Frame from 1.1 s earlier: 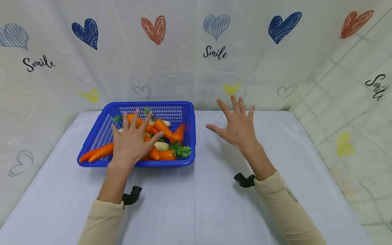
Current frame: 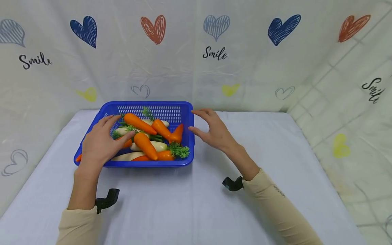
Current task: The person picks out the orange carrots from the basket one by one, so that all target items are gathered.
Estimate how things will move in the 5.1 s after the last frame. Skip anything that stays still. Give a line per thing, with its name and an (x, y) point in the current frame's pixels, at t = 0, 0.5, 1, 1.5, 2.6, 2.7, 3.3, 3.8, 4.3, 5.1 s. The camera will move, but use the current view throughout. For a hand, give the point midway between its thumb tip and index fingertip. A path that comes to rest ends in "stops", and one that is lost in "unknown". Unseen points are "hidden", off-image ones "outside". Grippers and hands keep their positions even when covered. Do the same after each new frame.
orange carrot with green top: (146, 146) (146, 146) (146, 146) (146, 146) (146, 146) (146, 146) (146, 146) (146, 146) (149, 139) (160, 125)
left hand: (131, 124) (119, 128) (114, 134) (107, 138) (101, 143) stops
right hand: (196, 121) (184, 122) (172, 127) (165, 127) (155, 130) (154, 131) (148, 138) (144, 143) (148, 136) (161, 123)

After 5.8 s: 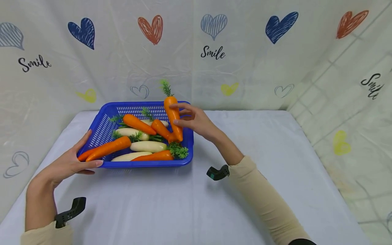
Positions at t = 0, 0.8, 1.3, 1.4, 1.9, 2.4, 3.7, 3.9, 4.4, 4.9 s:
orange carrot with green top: (174, 118) (191, 113) (199, 114) (200, 114) (204, 118) (207, 121) (204, 128) stops
right hand: (176, 114) (194, 109) (203, 110) (205, 110) (208, 114) (211, 118) (208, 126) (208, 126) stops

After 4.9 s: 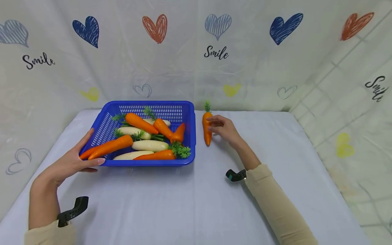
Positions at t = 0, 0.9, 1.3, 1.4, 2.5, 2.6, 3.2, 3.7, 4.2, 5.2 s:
orange carrot with green top: (157, 156) (157, 156) (157, 156) (157, 156) (157, 156) (157, 156) (157, 156) (158, 156) (157, 155) (154, 148)
right hand: (213, 124) (202, 117) (193, 120) (189, 122) (170, 139) (170, 140) (168, 149) (170, 154) (169, 154) (172, 148)

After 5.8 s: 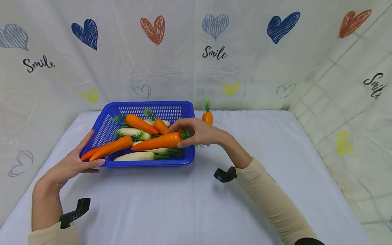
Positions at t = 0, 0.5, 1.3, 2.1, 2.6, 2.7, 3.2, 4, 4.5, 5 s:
orange carrot with green top: (159, 142) (165, 134) (172, 121) (188, 122) (203, 119) (208, 118) (215, 120) (230, 124) (229, 126) (224, 126)
right hand: (177, 140) (184, 130) (194, 117) (204, 106) (222, 101) (226, 101) (229, 103) (235, 109) (234, 114) (229, 114)

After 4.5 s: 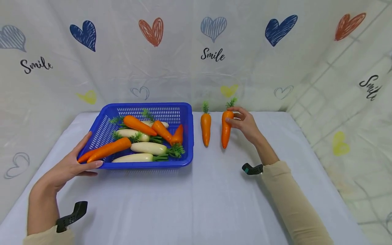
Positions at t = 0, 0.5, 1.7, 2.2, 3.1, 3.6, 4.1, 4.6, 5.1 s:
orange carrot with green top: (227, 129) (222, 128) (216, 128) stops
right hand: (232, 115) (227, 116) (223, 118) (225, 116) (203, 110) (187, 114) (175, 119) (165, 123) (154, 128)

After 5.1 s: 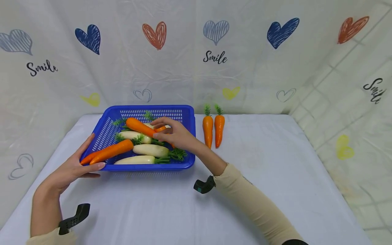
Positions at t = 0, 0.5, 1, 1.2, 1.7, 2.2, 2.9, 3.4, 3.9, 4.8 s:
orange carrot with green top: (113, 151) (113, 151) (113, 151) (113, 151) (113, 151) (113, 151) (113, 151) (112, 151) (112, 151) (123, 147)
right hand: (157, 130) (150, 133) (144, 140) (139, 142) (136, 145) (129, 147) (124, 148) (123, 149) (122, 152) (119, 143)

